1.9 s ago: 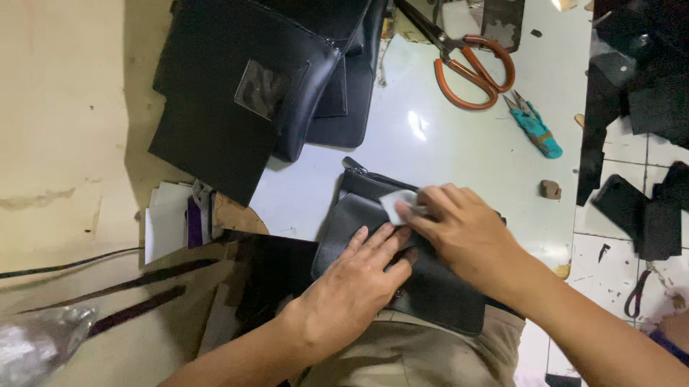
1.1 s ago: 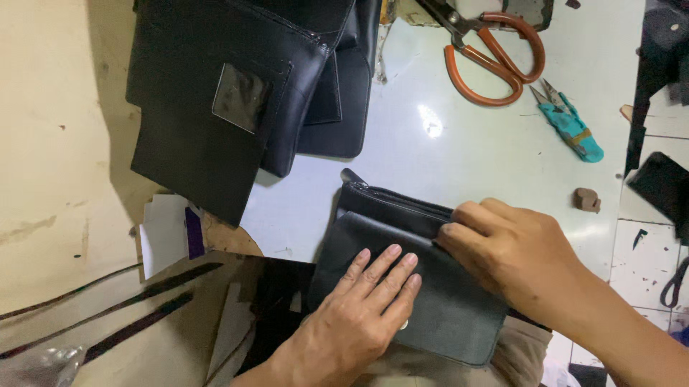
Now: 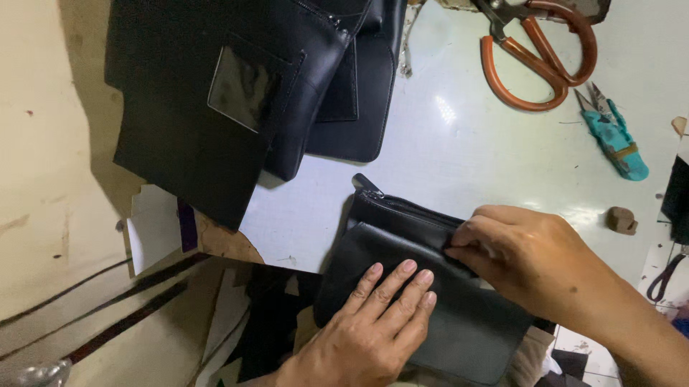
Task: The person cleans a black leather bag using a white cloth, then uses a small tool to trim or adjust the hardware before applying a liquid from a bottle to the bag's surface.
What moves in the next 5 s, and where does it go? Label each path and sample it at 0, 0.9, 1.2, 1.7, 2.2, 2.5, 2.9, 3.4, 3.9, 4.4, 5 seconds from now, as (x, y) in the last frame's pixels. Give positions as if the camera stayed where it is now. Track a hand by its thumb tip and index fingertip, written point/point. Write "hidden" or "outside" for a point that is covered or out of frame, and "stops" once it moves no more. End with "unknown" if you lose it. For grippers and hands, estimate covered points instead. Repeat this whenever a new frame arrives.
black leather bag with embossed logo: (431, 290) (426, 292) (424, 293) (426, 309) (425, 294) (447, 257) (447, 252) (450, 246) (454, 249) (457, 246) (457, 263)
small white cloth: (482, 269) (448, 252) (473, 258) (369, 210) (364, 232) (361, 247) (394, 238) (548, 285) (596, 302) (552, 328) (492, 364)
left hand: (414, 331)/(431, 308) (414, 338)/(429, 309) (412, 332)/(429, 308) (404, 346)/(426, 311) (416, 264)/(404, 243) (428, 367)/(429, 312) (426, 376)/(429, 310) (425, 366)/(434, 306) (438, 365)/(451, 310) (338, 328)/(366, 274) (370, 325)/(397, 280)
right hand: (456, 260)/(461, 257) (455, 256)/(437, 251) (477, 267)/(472, 260) (373, 214)/(371, 209) (587, 252)/(581, 238) (382, 266)/(346, 236) (393, 259)/(362, 244) (519, 311)/(483, 280) (568, 322)/(549, 297) (427, 354)/(395, 319) (495, 356)/(470, 311)

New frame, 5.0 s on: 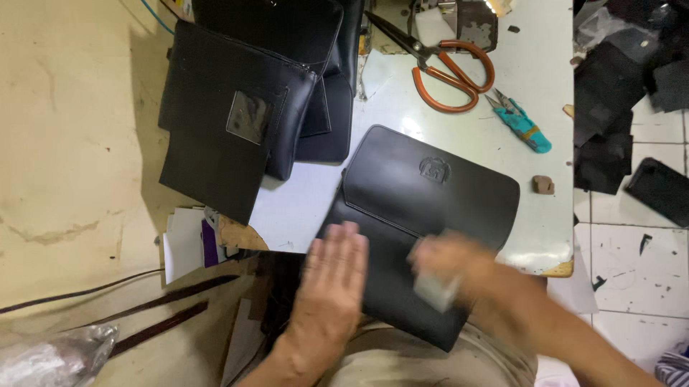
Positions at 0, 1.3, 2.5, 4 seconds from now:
black leather bag with embossed logo: (418, 234) (366, 224) (363, 219) (369, 222)
small white cloth: (436, 288) (511, 158) (388, 37) (388, 37)
thin white square sheet: hidden hidden (470, 126) (518, 104)
left hand: (355, 295)/(371, 250) (276, 190)/(280, 220) (296, 240)/(287, 209) (322, 262)/(271, 217)
right hand: (446, 292)/(420, 255) (524, 171)/(516, 141) (459, 174)/(446, 131) (445, 197)/(452, 156)

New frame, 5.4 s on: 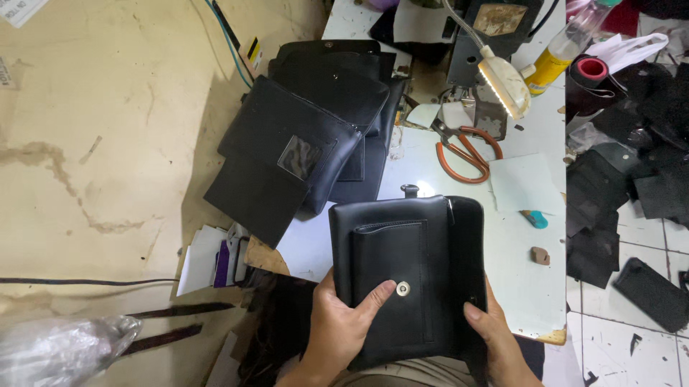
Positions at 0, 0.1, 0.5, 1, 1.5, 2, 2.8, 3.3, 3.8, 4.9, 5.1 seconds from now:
black leather bag with embossed logo: (407, 282) (409, 283) (421, 295) (417, 277) (419, 275) (418, 275) (399, 288) (411, 318) (397, 322) (401, 336) (390, 339)
left hand: (392, 289)/(374, 267) (393, 291)/(374, 265) (379, 297)/(370, 274) (436, 308)/(386, 328) (443, 295)/(426, 294) (441, 288)/(434, 283) (364, 296)/(375, 301) (328, 280)/(341, 261) (414, 295)/(417, 287) (385, 329)/(383, 314) (360, 316)/(357, 308)
right hand: (471, 313)/(465, 266) (477, 313)/(478, 274) (503, 339)/(504, 313) (466, 300)/(456, 250) (454, 313)/(447, 266) (460, 311)/(444, 271) (385, 360)/(374, 298) (424, 330)/(430, 292) (407, 354)/(408, 303) (434, 365)/(410, 324) (435, 373)/(410, 326)

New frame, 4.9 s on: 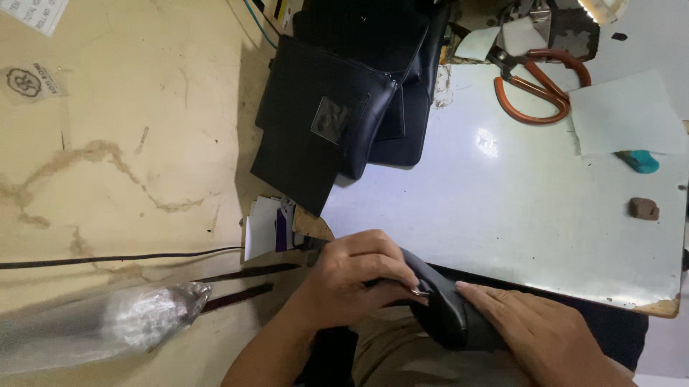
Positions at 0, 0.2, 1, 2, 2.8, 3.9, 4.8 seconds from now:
black leather bag with embossed logo: (447, 304) (441, 303) (482, 291) (448, 225) (453, 220) (538, 281) (583, 296)
left hand: (423, 301)/(419, 286) (394, 288)/(390, 279) (422, 288)/(419, 250) (364, 203)/(375, 190) (364, 213)/(393, 184) (560, 259)/(564, 194) (544, 214)/(560, 202)
right hand: (491, 331)/(461, 289) (494, 339)/(463, 291) (556, 261)/(526, 259) (502, 221)/(480, 199) (527, 233)/(513, 191) outside outside

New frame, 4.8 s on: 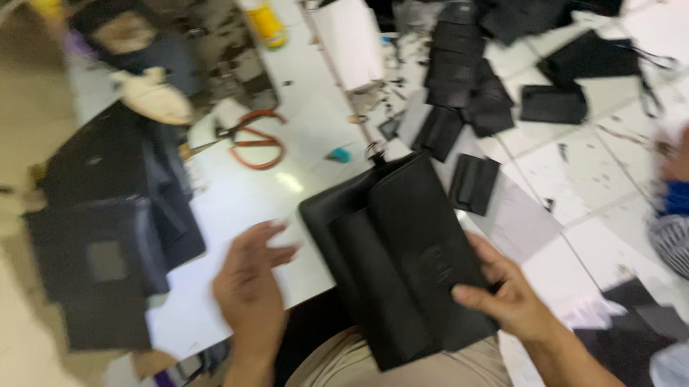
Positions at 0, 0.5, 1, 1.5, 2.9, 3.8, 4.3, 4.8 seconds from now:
black leather bag with embossed logo: (398, 258) (510, 215) (482, 189) (482, 189) hidden hidden hidden hidden
black leather bag with clear ID window: (91, 269) (91, 269) (91, 269) (91, 269) (210, 290) (204, 290) stops
teal thread snips: (339, 155) (339, 155) (339, 155) (339, 155) hidden (310, 166) (309, 238) (290, 229)
thin white square sheet: (318, 134) (318, 134) (318, 134) (318, 134) (318, 134) (298, 141) (290, 162) (290, 162)
left hand: (265, 251)/(272, 235) (271, 269)/(278, 287) (218, 290)/(240, 300) unknown
right hand: (461, 295)/(458, 239) (527, 229)/(535, 215) (501, 252)/(500, 252) (516, 220)/(508, 234) (272, 191)/(265, 180) (328, 174)/(318, 142) (317, 253)/(298, 233) (290, 244)/(287, 244)

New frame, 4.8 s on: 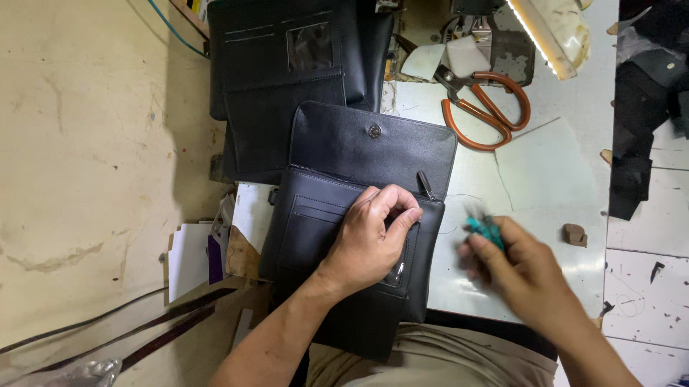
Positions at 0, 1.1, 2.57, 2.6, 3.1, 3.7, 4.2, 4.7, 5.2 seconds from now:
teal thread snips: (484, 231) (446, 236) (513, 259) (505, 260) (456, 252) (461, 254) (453, 251) (459, 268) (478, 284)
left hand: (417, 218)/(413, 221) (419, 220)/(416, 224) (432, 256)/(429, 221) (433, 252)/(429, 227) (420, 232)/(416, 231) (435, 248)/(429, 235) (421, 236)/(421, 241) (391, 217)/(392, 221) (429, 296)/(425, 269)
right hand: (477, 247)/(469, 242) (458, 246)/(438, 224) (499, 277)/(493, 241) (492, 280)/(487, 245) (450, 270)/(453, 251) (455, 271)/(459, 254) (445, 265)/(444, 245) (452, 285)/(450, 268) (471, 303)/(466, 277)

